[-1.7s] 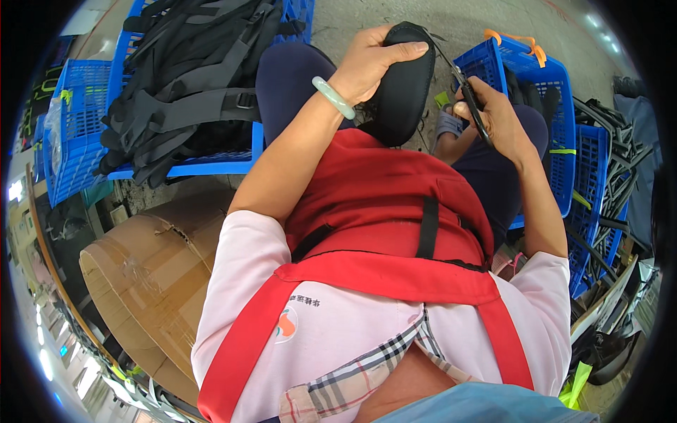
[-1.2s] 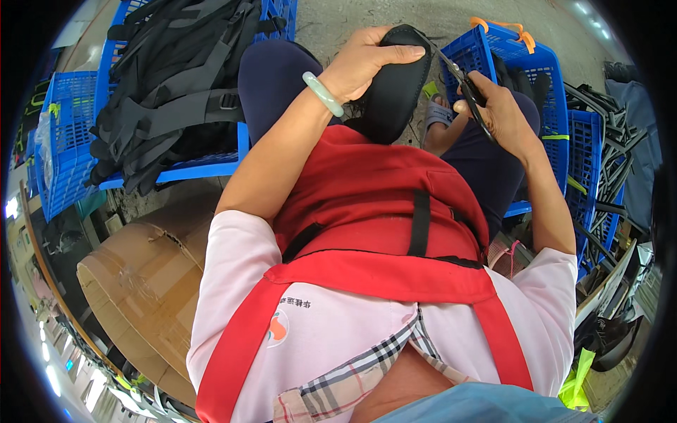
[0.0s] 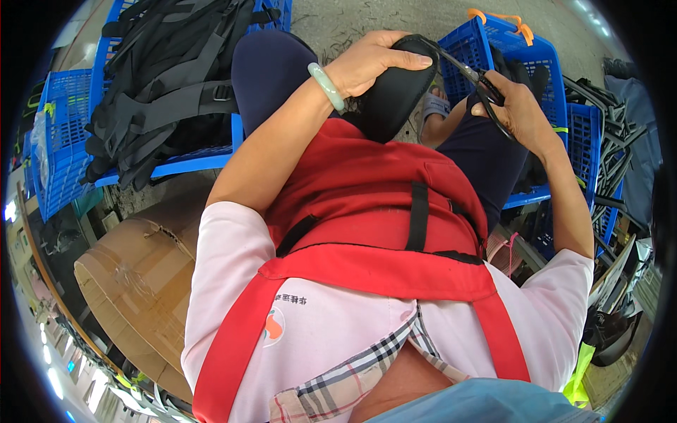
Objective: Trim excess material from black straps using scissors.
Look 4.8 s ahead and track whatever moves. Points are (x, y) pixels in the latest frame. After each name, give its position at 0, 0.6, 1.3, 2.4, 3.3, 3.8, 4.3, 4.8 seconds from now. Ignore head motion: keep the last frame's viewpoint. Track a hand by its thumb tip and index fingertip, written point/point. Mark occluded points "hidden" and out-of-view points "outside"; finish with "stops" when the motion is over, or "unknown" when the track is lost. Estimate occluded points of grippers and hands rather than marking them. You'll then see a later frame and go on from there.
black padded strap: (391, 99) (392, 111) (395, 121) (390, 86) (444, 51) outside outside outside
black-handled scissors: (478, 82) (483, 84) (487, 77) (449, 66) (508, 29) (448, 43) (428, 70) (428, 72)
left hand: (427, 63)/(432, 55) (437, 84)/(443, 77) (440, 100)/(446, 93) (401, 36)/(404, 29) (399, 35)/(395, 23) (412, 28)/(406, 11) (373, 20)/outside (382, 27)/(376, 2)
right hand: (470, 110)/(494, 95) (479, 115)/(499, 92) (495, 105)/(500, 67) (439, 99)/(463, 71) (480, 25)/(490, 26) (416, 54)/(420, 52) (408, 114)/(422, 84) (415, 115)/(416, 88)

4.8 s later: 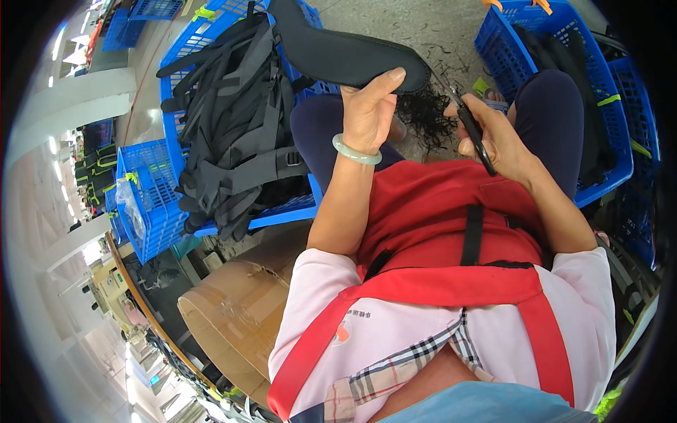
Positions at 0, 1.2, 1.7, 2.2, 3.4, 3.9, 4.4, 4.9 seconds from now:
black padded strap: (336, 57) (354, 51) (359, 54) (367, 52) (368, 56) stops
black-handled scissors: (457, 103) (466, 110) (469, 112) (462, 107) (456, 105) (454, 99) (457, 105) (458, 105)
left hand: (398, 77)/(382, 57) (419, 85)/(406, 71) (418, 88)/(411, 74) (416, 87)/(409, 69) (400, 75)/(393, 62) (407, 79)/(398, 63) (401, 77)/(392, 63) (408, 80)/(400, 66)
right hand: (453, 154)/(454, 118) (458, 156)/(472, 121) (460, 144)/(477, 128) (453, 151)/(470, 114) (449, 135)/(466, 115) (449, 127)/(459, 101) (455, 147)/(465, 103) (453, 147)/(466, 107)

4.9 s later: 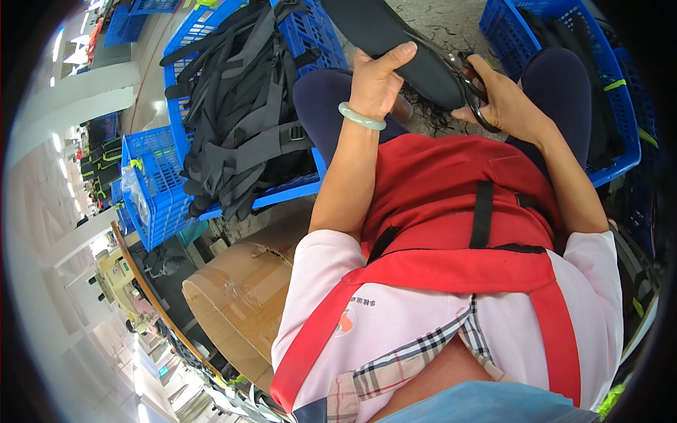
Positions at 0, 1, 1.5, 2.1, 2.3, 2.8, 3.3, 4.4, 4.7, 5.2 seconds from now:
black padded strap: (372, 27) (379, 30) (381, 32) (379, 31) (384, 33) (388, 31) (389, 53) (407, 61) (411, 66) (415, 65)
black-handled scissors: (461, 74) (456, 64) (459, 65) (456, 67) (455, 66) (471, 73) (501, 43) (459, 68) (457, 67) (460, 71)
left hand: (409, 47)/(399, 34) (402, 42)/(394, 31) (409, 46)/(401, 34) (406, 41)/(398, 31) (407, 42)/(400, 31) (406, 39)/(404, 36) (387, 43)/(384, 30) (404, 55)/(397, 43) (403, 51)/(394, 40) (403, 50)/(395, 39)
right hand: (458, 115)/(470, 76) (463, 90)/(465, 70) (461, 86)/(466, 68) (456, 86)/(463, 69) (454, 84)/(462, 68) (459, 89)/(459, 77) (482, 81)/(483, 70) (465, 96)/(469, 72) (465, 99)/(465, 72) (461, 96)/(466, 81)

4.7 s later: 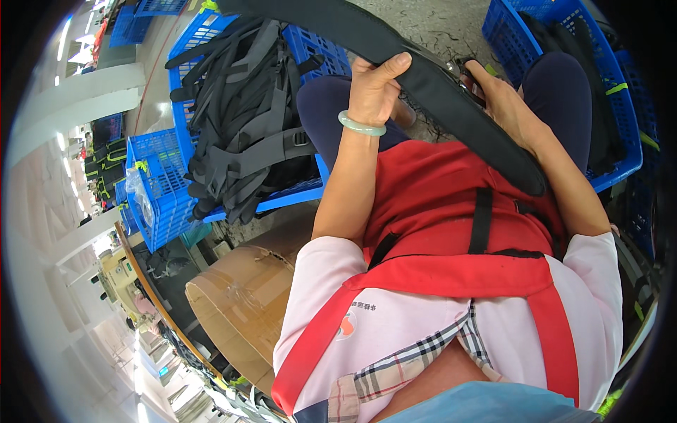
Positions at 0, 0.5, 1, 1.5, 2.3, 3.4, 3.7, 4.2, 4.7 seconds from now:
black padded strap: (413, 74) (416, 74) (421, 78) (428, 83) (430, 88) (435, 95) (439, 98) (418, 85) (389, 69)
black-handled scissors: (458, 74) (462, 78) (458, 72) (463, 77) (467, 78) (455, 74) (461, 76) (448, 58) (433, 62)
left hand: (405, 59)/(396, 48) (405, 58)/(396, 47) (414, 62)/(401, 48) (419, 63)/(406, 48) (416, 66)/(406, 45) (417, 61)/(410, 52) (416, 60)/(409, 51) (368, 43)/(363, 34) (362, 41)/(353, 38)
right hand: (466, 106)/(467, 79) (462, 103)/(468, 88) (464, 102)/(465, 79) (465, 105)/(467, 84) (469, 110)/(472, 83) (455, 109)/(462, 77) (453, 105)/(461, 87) (450, 77)/(464, 58) (430, 87)/(442, 60)

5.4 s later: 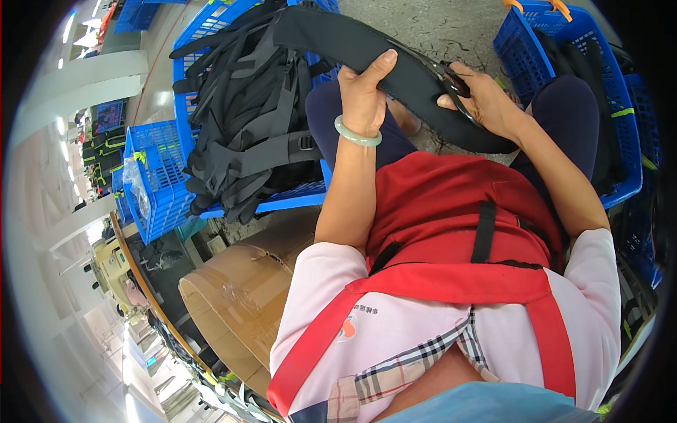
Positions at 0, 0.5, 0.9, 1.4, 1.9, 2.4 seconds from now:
black padded strap: (410, 82) (405, 84) (401, 86) (400, 85) (403, 91) (408, 98)
right hand: (438, 103)/(448, 84) (437, 100)/(454, 92) (426, 100)/(441, 88) (423, 95)/(439, 87) (422, 101)/(436, 89) (424, 104)/(433, 95)

